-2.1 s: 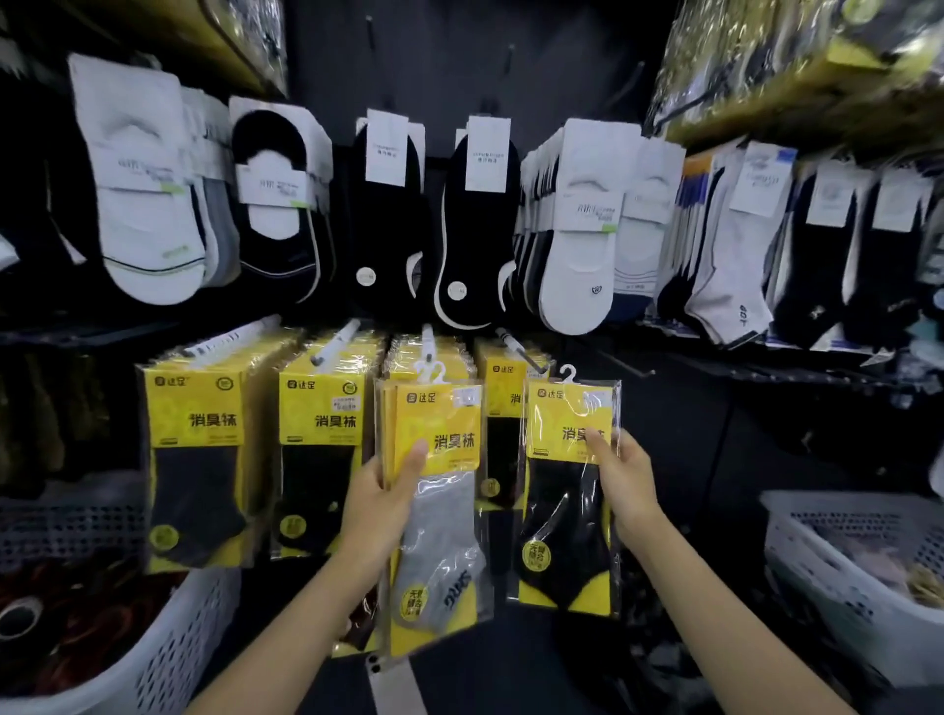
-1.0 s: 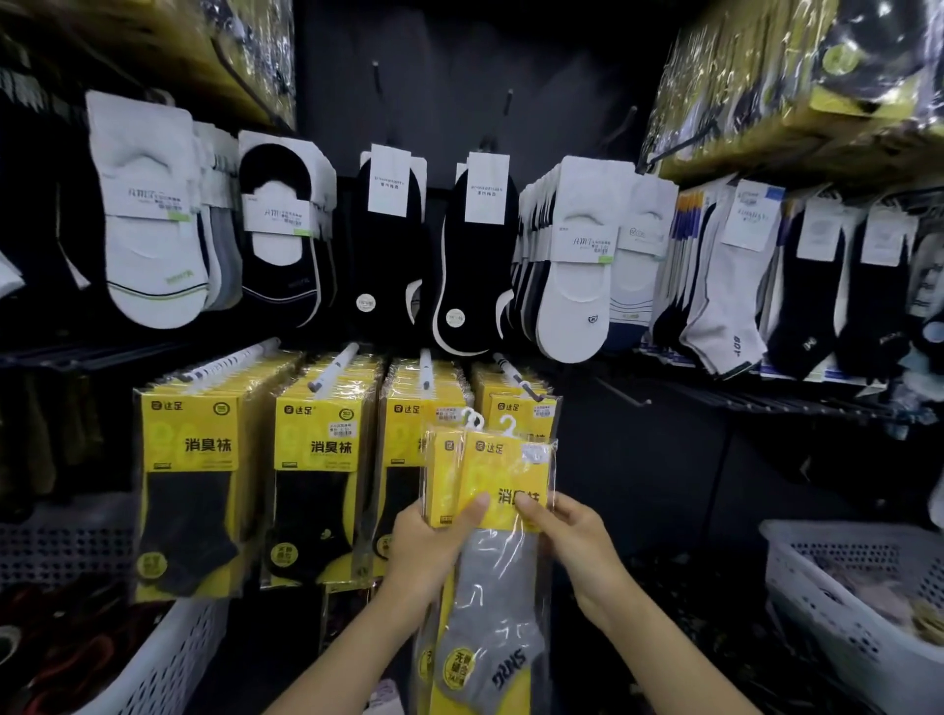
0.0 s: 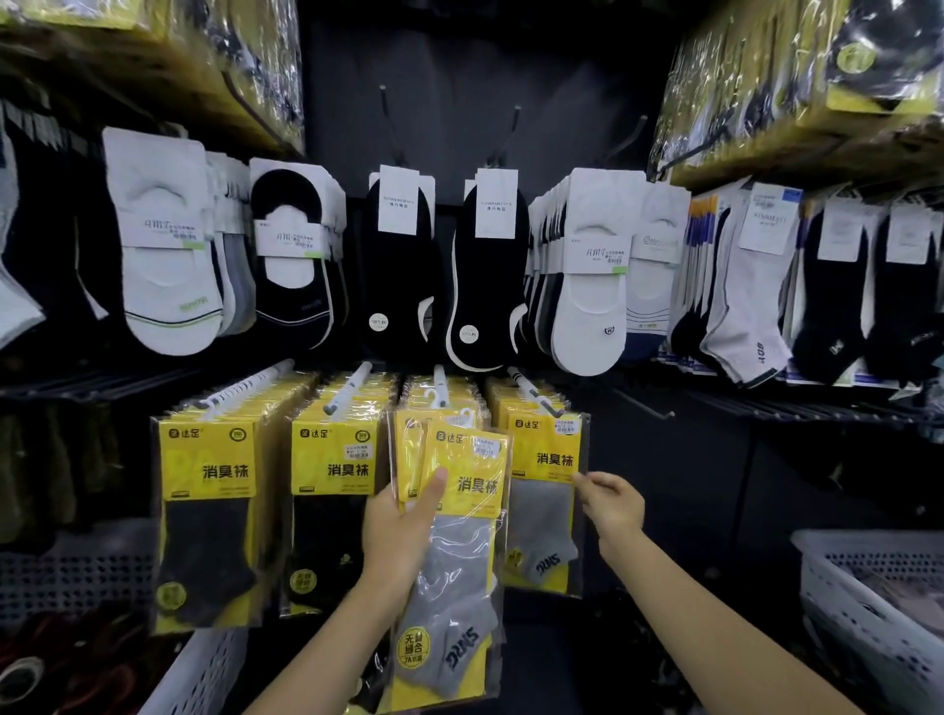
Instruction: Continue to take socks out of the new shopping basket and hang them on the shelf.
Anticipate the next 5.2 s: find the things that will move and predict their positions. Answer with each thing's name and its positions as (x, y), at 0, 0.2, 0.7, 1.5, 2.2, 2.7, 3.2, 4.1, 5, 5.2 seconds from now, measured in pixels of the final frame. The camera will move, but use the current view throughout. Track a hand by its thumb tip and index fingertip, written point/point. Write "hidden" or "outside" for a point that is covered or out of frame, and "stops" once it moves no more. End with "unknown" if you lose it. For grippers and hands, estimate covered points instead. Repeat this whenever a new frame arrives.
yellow pack of grey socks with lettering: (453, 568) (467, 578) (541, 588) (541, 507) hidden hidden hidden hidden hidden hidden
yellow pack of white socks with green lettering: hidden hidden (469, 560) (454, 539) (555, 555) (549, 511) (537, 490) (524, 501) stops
left hand: (442, 463)/(431, 485) (458, 474)/(455, 485) (470, 474)/(482, 504) (449, 463)/(437, 490) (526, 483)/(532, 479) (518, 474)/(514, 460) (529, 488)/(499, 465) outside outside outside
right hand: (567, 475)/(577, 479) (561, 479)/(551, 491) (567, 496)/(562, 487) (562, 454)/(561, 460) (582, 477)/(570, 481) (565, 452)/(560, 457) (566, 476)/(583, 471) outside outside outside

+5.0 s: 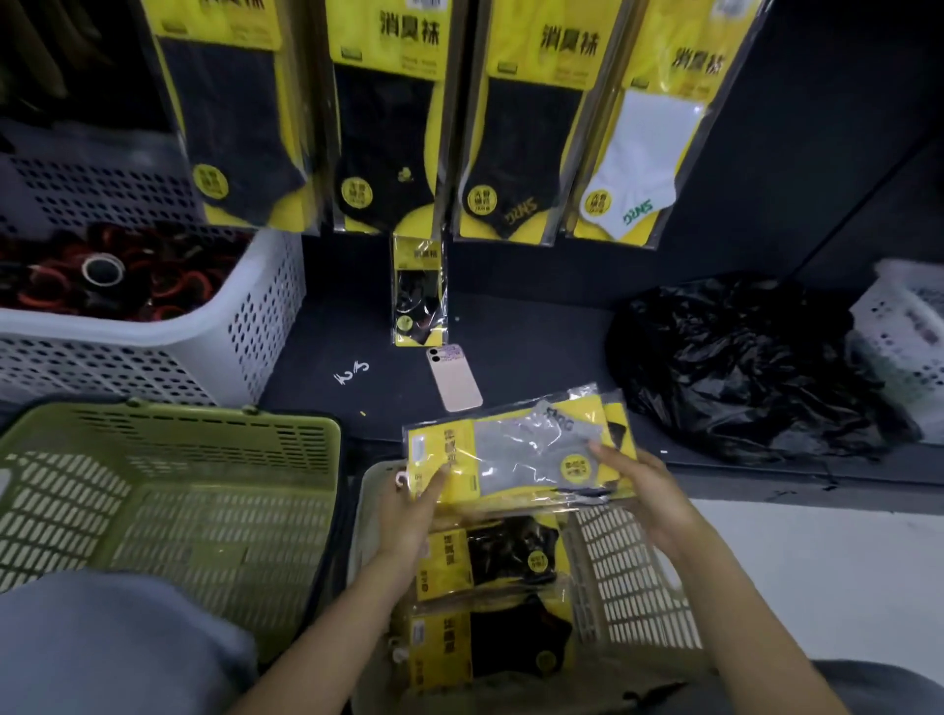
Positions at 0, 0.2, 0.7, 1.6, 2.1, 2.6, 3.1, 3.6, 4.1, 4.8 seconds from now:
yellow pack of grey socks with lettering: (510, 453) (537, 389) (519, 303) (723, 209) (689, 161) (656, 125) outside outside hidden hidden
yellow pack of black socks with red lettering: hidden hidden hidden (563, 148) (543, 133) (561, 133) (642, 206) (731, 150) (666, 133) (674, 74)
yellow pack of plain grey socks: hidden hidden hidden hidden hidden hidden (564, 161) (550, 126) (555, 160) (703, 178)
left hand: (447, 465)/(416, 467) (441, 405)/(428, 403) (505, 315)/(490, 310) (529, 37)/(523, 68) (507, 18)/(507, 57) (532, 3)/(520, 65) (586, 29)/(550, 121) outside/(551, 28) (573, 9)/(561, 35) (571, 14)/(574, 38)
right hand: (587, 446)/(583, 443) (634, 412)/(610, 404) (604, 346)/(643, 306) (797, 121)/(775, 132) (747, 78)/(736, 81) (720, 90)/(730, 107) (717, 73)/(697, 82) (778, 40)/(772, 33) (733, 100)/(749, 112) (810, 65)/(809, 55)

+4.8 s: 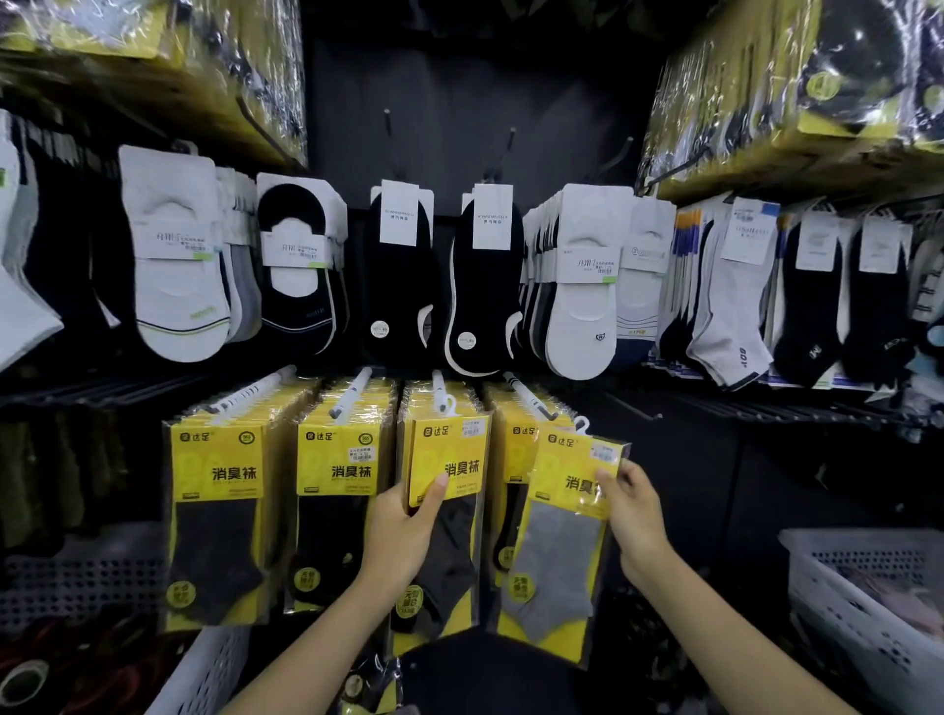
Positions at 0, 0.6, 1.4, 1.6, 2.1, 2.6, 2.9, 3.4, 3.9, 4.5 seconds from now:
yellow pack of plain grey socks: (561, 543) (539, 512) (518, 446) hidden hidden hidden hidden hidden hidden hidden
yellow pack of black socks: (444, 531) (447, 531) (563, 547) (566, 530) (539, 508) (542, 483) stops
yellow pack of black socks with red lettering: hidden hidden hidden hidden hidden hidden outside outside outside (491, 680)
left hand: (443, 473)/(449, 480) (448, 463)/(448, 480) (539, 478)/(527, 458) (531, 471)/(519, 457) (522, 475)/(499, 459) outside outside outside outside outside/(441, 707)
right hand: (597, 467)/(595, 461) (559, 452)/(559, 448) (591, 476)/(587, 473) (577, 459)/(575, 453) (552, 464)/(568, 470) outside outside outside outside outside/(543, 714)

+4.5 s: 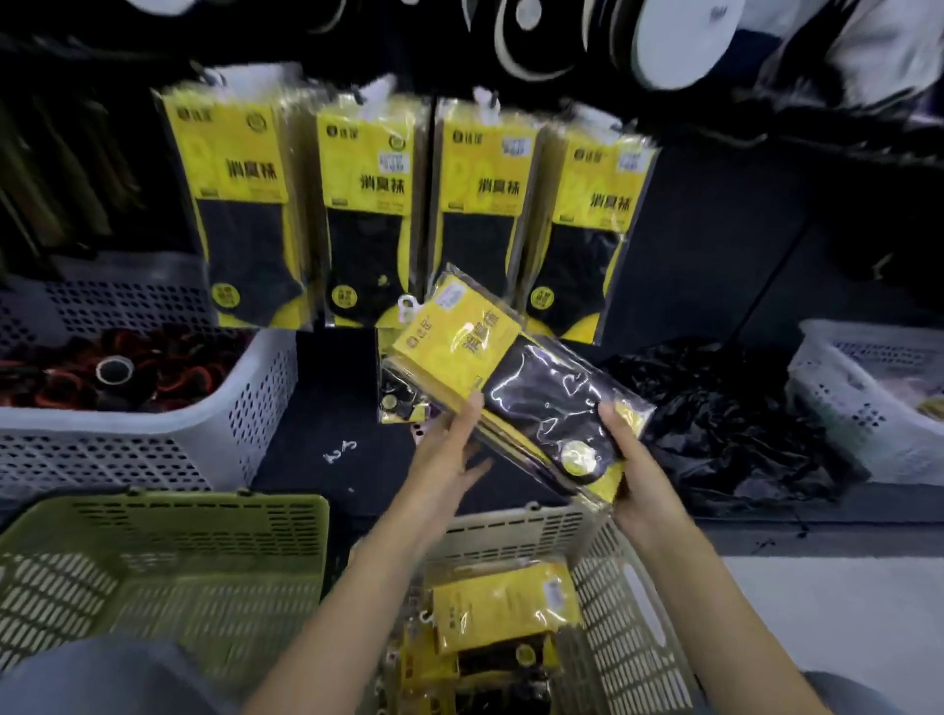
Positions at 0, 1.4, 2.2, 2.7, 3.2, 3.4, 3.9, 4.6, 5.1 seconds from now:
yellow pack of black socks with red lettering: (519, 383) (614, 271) (564, 162) stops
yellow pack of plain grey socks: hidden (542, 136) hidden outside (860, 143) outside outside hidden hidden
yellow pack of black socks with red lettering: hidden hidden hidden (589, 256) (602, 255) (611, 277) (702, 314) (681, 267) (677, 271)
yellow pack of black socks with small logo: hidden hidden hidden hidden hidden hidden (612, 258) (610, 246) (689, 289)
left hand: (484, 402)/(473, 399) (463, 163)/(477, 188) (631, 214)/(624, 221) (599, 157)/(585, 187) (617, 162)/(601, 203) (632, 184)/(635, 189) (626, 182)/(626, 186) (625, 170)/(633, 168) (721, 217)/(724, 217)
right hand: (589, 409)/(563, 411) (640, 197)/(624, 199) (670, 218)/(661, 222) (781, 209)/(771, 204) (736, 236)/(736, 248) (747, 224)/(729, 233) (773, 213)/(754, 211) (738, 205)/(734, 216) (747, 193)/(733, 193)

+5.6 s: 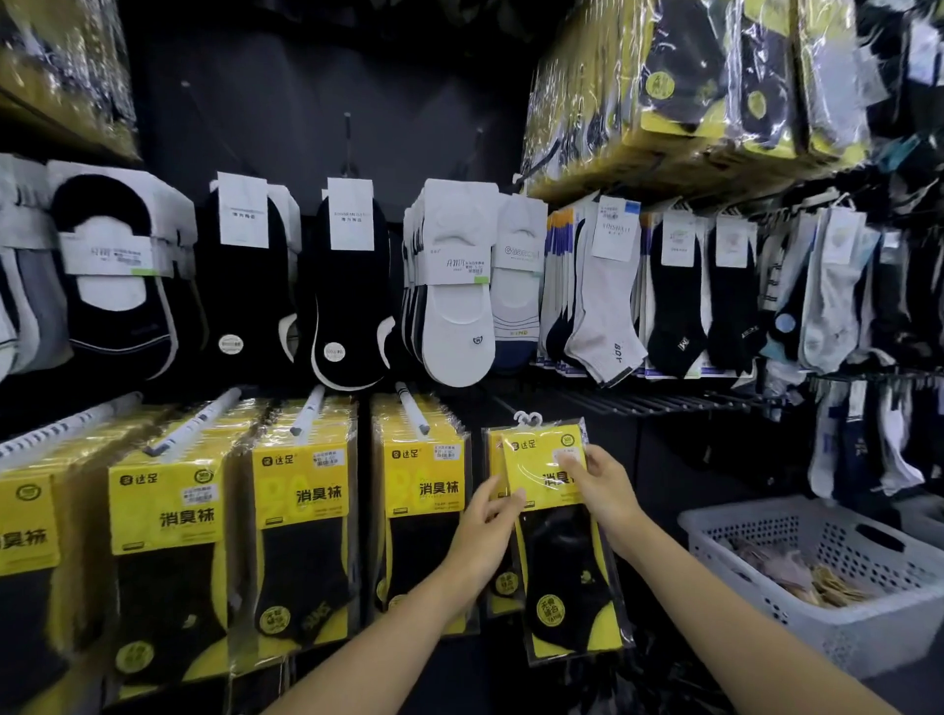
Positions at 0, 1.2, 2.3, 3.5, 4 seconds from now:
yellow pack of black socks with small logo: (561, 538) (492, 514) stops
yellow pack of plain white socks: hidden outside outside outside (374, 707)
left hand: (523, 485)/(501, 467) outside outside outside (351, 694)/(346, 666)
right hand: (558, 453)/(555, 453) outside outside outside (448, 693)/(486, 639)

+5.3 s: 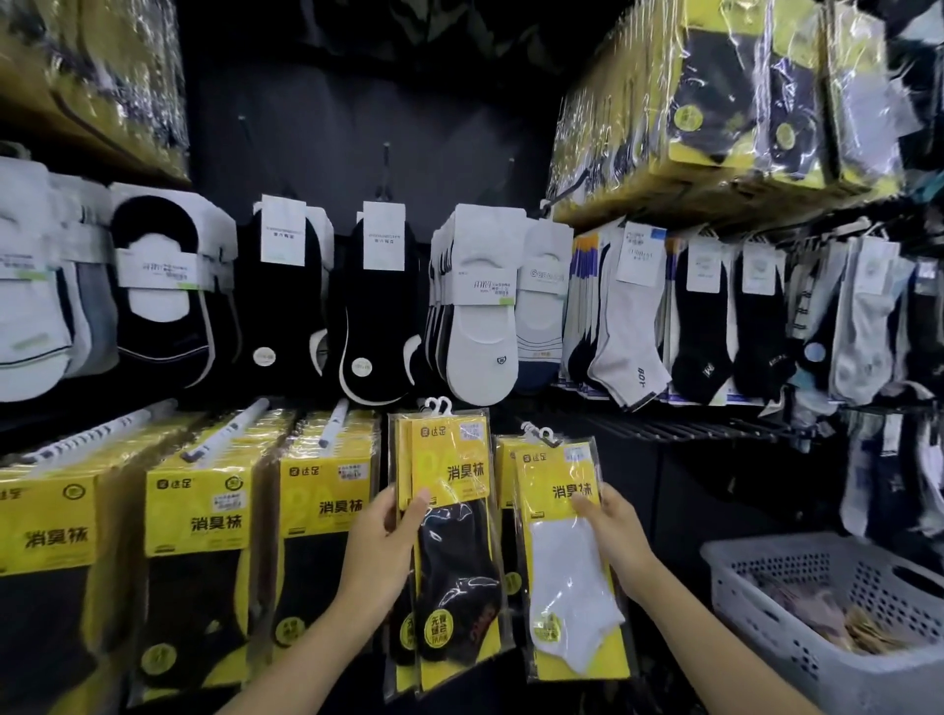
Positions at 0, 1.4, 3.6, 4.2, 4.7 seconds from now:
yellow pack of plain white socks: (571, 560) (504, 537) hidden hidden hidden
yellow pack of black socks with red lettering: (454, 545) (563, 551) hidden hidden hidden
yellow pack of black socks: (401, 604) (447, 541) (553, 533) hidden hidden
left hand: (426, 486)/(433, 484) (436, 469)/(445, 474) outside outside outside
right hand: (573, 498)/(566, 497) (569, 483)/(564, 490) outside outside outside

